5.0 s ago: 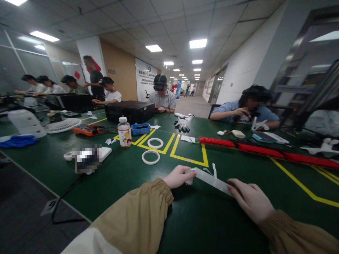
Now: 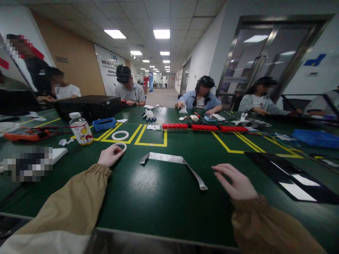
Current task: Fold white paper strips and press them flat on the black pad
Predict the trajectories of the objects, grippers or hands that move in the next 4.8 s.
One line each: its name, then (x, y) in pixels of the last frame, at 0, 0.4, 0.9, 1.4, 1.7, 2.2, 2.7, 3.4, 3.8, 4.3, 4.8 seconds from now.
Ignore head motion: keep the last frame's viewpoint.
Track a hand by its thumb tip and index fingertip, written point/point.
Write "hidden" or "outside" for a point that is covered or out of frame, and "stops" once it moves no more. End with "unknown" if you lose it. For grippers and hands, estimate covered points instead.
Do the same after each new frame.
white flat ribbon strip: (167, 158) (162, 159) (143, 163) stops
white tape roll: (119, 148) (127, 147) (135, 155) (134, 157) (133, 158) (136, 156) (137, 164) (135, 161) (133, 162) (130, 161) (130, 159)
left hand: (125, 152)/(122, 153) (132, 148)/(131, 151) (137, 156)/(142, 155) (139, 157)/(141, 164) (136, 161)/(138, 167) (140, 160)/(144, 163) (139, 157)/(142, 163) (139, 158)/(139, 163) (140, 160)/(140, 165) (139, 158)/(137, 164) (139, 156)/(136, 163)
right hand: (214, 173)/(210, 168) (182, 172)/(180, 164) (144, 159)/(139, 150) (149, 156)/(144, 151) (147, 157)/(141, 153) (151, 155)/(145, 150) (156, 149)/(154, 148) (145, 160)/(143, 158) (144, 160)/(143, 164) (142, 162)/(141, 166) (141, 164)/(140, 167)

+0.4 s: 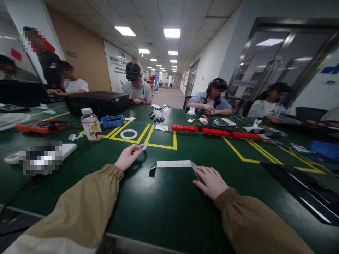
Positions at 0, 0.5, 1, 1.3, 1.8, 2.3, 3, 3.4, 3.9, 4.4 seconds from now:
white flat ribbon strip: (175, 164) (158, 168) stops
white tape roll: (140, 149) (151, 159) (154, 162) (152, 163) (154, 161) (153, 169) (151, 166) (148, 166) (145, 164) (144, 162)
left hand: (144, 150)/(142, 152) (150, 158)/(154, 158) (153, 161)/(155, 169) (150, 165)/(152, 171) (155, 165)/(157, 167) (153, 160)/(155, 166) (153, 162)/(152, 166) (153, 164)/(152, 169) (152, 161)/(149, 167) (152, 159)/(148, 166)
right hand: (194, 180)/(192, 170) (157, 163)/(152, 153) (164, 160)/(158, 155) (162, 162)/(156, 157) (165, 160)/(160, 153) (173, 154)/(170, 152) (160, 164)/(157, 162) (158, 165)/(157, 169) (156, 167)/(154, 170) (155, 168)/(153, 172)

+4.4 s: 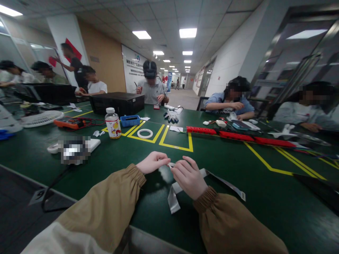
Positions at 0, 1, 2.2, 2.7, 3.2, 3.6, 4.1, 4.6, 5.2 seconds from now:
white flat ribbon strip: (178, 187) (178, 187) (184, 172) (184, 169) (182, 171) (182, 172) (183, 168) (183, 162) (186, 160)
white tape roll: (164, 162) (152, 149) stops
short piece of white tape: hidden (190, 155) (189, 161) (190, 160) (188, 164) (186, 162) (186, 161) (183, 155) (184, 154)
left hand: (171, 160)/(166, 167) (154, 156)/(153, 158) (179, 172)/(184, 169) (178, 170)/(183, 167) (178, 172)/(183, 169) (177, 172)/(183, 169) (174, 163)/(178, 161) (171, 154)/(173, 157) (163, 149)/(162, 151)
right hand: (175, 169)/(173, 172) (195, 161)/(193, 154) (189, 167)/(189, 158) (190, 166)/(190, 156) (188, 170)/(188, 158) (187, 169)/(187, 158) (188, 179)/(190, 169) (204, 170)/(199, 161) (198, 167)/(198, 168)

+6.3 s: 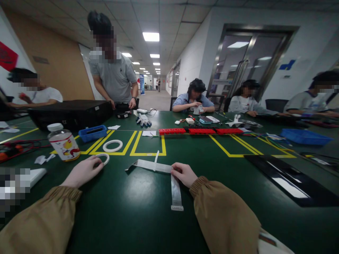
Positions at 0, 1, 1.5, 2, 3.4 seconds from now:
white tape roll: (99, 160) (104, 156) (98, 162) (94, 165) (95, 166)
left hand: (105, 164)/(104, 165) (118, 151)/(115, 153) (101, 165)/(99, 162) (93, 170)/(93, 171) (100, 170)/(105, 167)

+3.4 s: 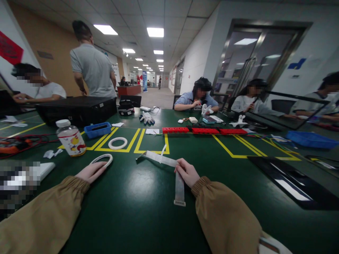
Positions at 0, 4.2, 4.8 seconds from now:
left hand: (107, 166)/(111, 163) (148, 193)/(152, 211) (142, 166)/(139, 171)
right hand: (176, 165)/(175, 167) (176, 167)/(174, 168) (186, 159)/(187, 157)

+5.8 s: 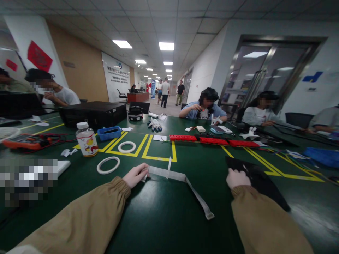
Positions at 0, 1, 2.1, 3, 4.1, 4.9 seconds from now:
white flat ribbon strip: (168, 174) (168, 178) (175, 173) stops
glossy black pad: (255, 182) (175, 169) stops
left hand: (149, 170)/(150, 172) (152, 171)/(151, 175) (169, 171)/(171, 166) (172, 165)/(172, 161) (172, 171)/(171, 163) (166, 183)/(170, 176)
right hand: (213, 167)/(214, 164) (186, 178)/(181, 175) (184, 170)/(181, 173) (184, 172)/(181, 174) stops

